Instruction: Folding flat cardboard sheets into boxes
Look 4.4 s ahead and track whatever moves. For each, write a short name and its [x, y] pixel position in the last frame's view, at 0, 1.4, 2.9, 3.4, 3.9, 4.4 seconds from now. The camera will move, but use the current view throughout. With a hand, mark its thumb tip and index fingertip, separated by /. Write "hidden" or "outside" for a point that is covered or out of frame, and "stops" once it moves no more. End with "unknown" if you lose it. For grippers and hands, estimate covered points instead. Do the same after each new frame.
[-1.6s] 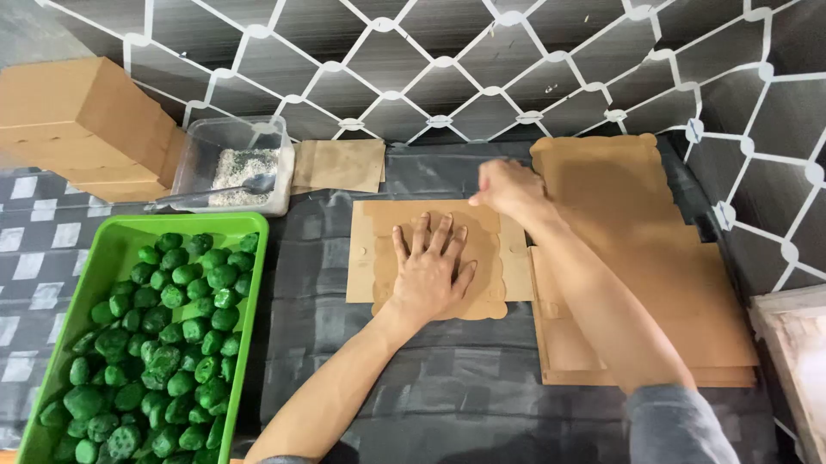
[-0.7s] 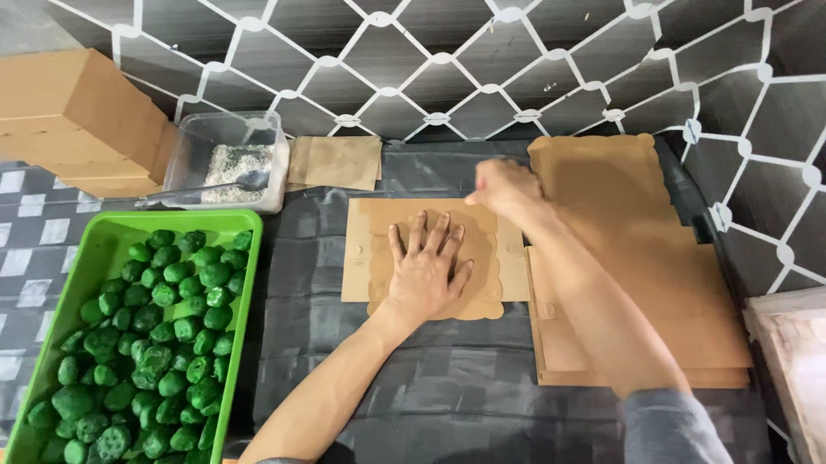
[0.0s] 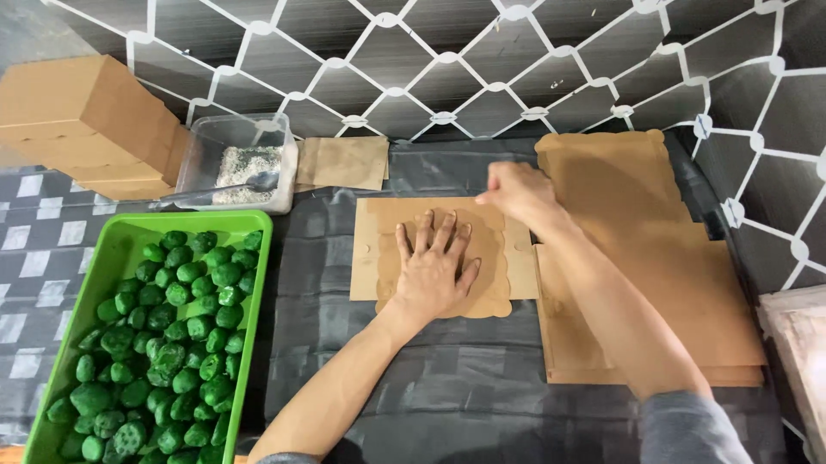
right hand: [480, 201]/[490, 198] [390, 203]/[395, 189] [488, 199]/[494, 191] [449, 199]/[457, 189] stops

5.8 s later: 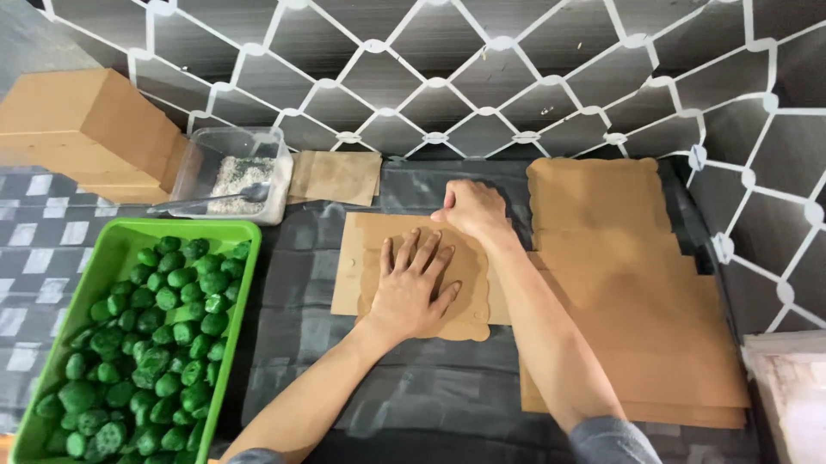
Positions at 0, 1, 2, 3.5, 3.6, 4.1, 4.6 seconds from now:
right hand: [435, 217]/[445, 212] [461, 222]/[468, 215] [461, 227]/[473, 218] [390, 221]/[401, 211] [382, 222]/[394, 207] [472, 226]/[484, 217] [385, 224]/[399, 207]

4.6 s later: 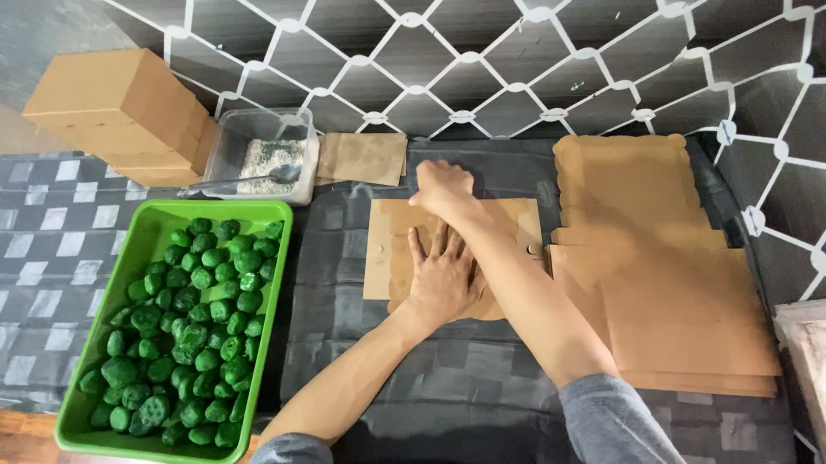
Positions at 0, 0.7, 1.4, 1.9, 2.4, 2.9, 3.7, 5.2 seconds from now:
right hand: [412, 202]/[424, 185] [456, 199]/[468, 194] [502, 202]/[514, 196] [411, 196]/[423, 183] [488, 199]/[503, 192] [422, 205]/[437, 192] [407, 202]/[419, 180] [502, 201]/[515, 194]

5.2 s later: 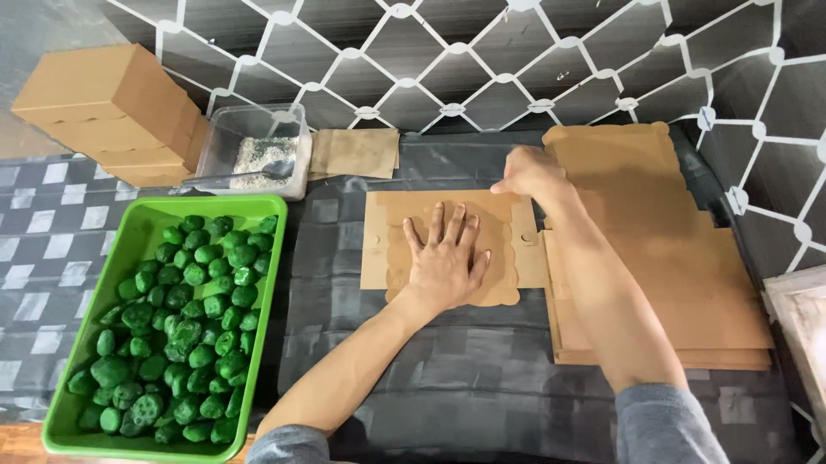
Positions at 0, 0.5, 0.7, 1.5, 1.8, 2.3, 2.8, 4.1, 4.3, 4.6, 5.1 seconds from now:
right hand: [496, 190]/[508, 184] [399, 192]/[411, 177] [430, 199]/[442, 190] [423, 193]/[435, 182] [489, 195]/[505, 187] [416, 191]/[427, 182] [484, 190]/[494, 189] [399, 197]/[411, 181] [461, 190]/[473, 186] [479, 189]/[487, 184] [434, 195]/[443, 185]

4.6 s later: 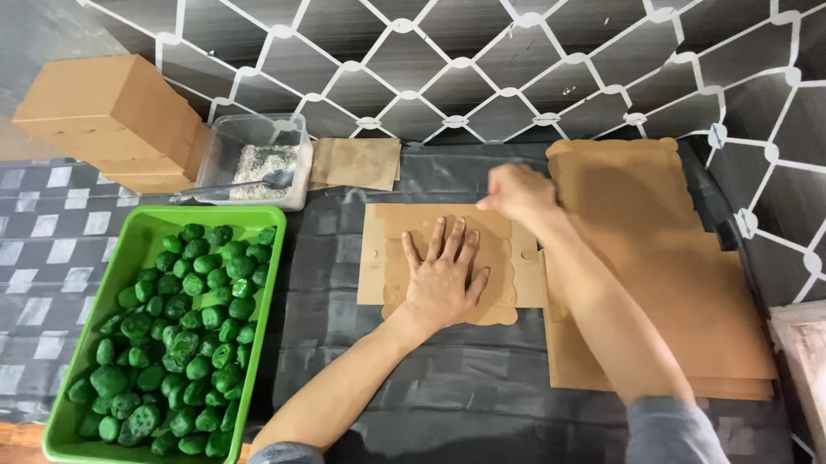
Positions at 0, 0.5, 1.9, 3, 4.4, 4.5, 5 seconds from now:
left hand: [486, 273]/[475, 236] [485, 277]/[475, 237] [484, 274]/[475, 238] [484, 280]/[472, 241] [486, 277]/[476, 239] [487, 279]/[476, 240] [500, 333]/[498, 292]
right hand: [481, 204]/[489, 199] [436, 208]/[445, 198] [448, 207]/[458, 201] [408, 211]/[422, 191] [487, 209]/[508, 199] [499, 210]/[513, 206] [502, 206]/[512, 201]

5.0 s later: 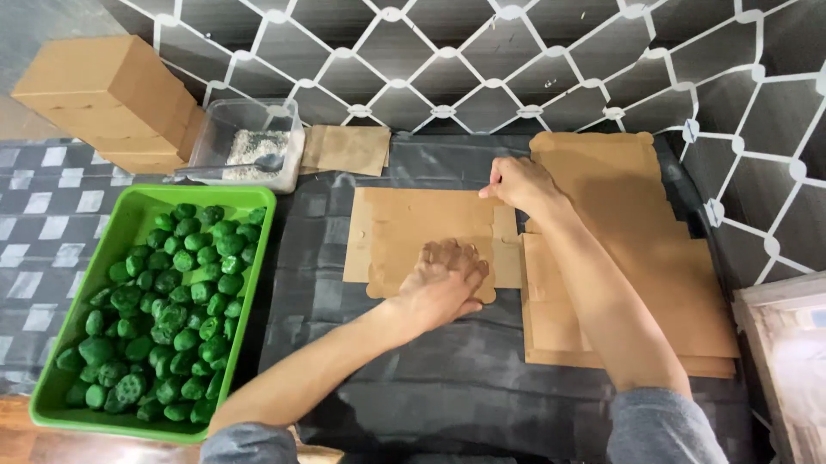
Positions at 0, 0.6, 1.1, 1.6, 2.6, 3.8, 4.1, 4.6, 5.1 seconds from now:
left hand: [480, 310]/[480, 272] [487, 296]/[493, 270] [480, 285]/[498, 258] [475, 188]/[473, 149] [469, 184]/[470, 167] [455, 192]/[468, 169] stops
right hand: [486, 191]/[496, 187] [488, 193]/[498, 193] [484, 189]/[494, 191] [491, 179]/[482, 179] [488, 208]/[487, 172] [463, 227]/[472, 217] [469, 215]/[479, 206] [470, 217]/[479, 211] [471, 221]/[475, 211]

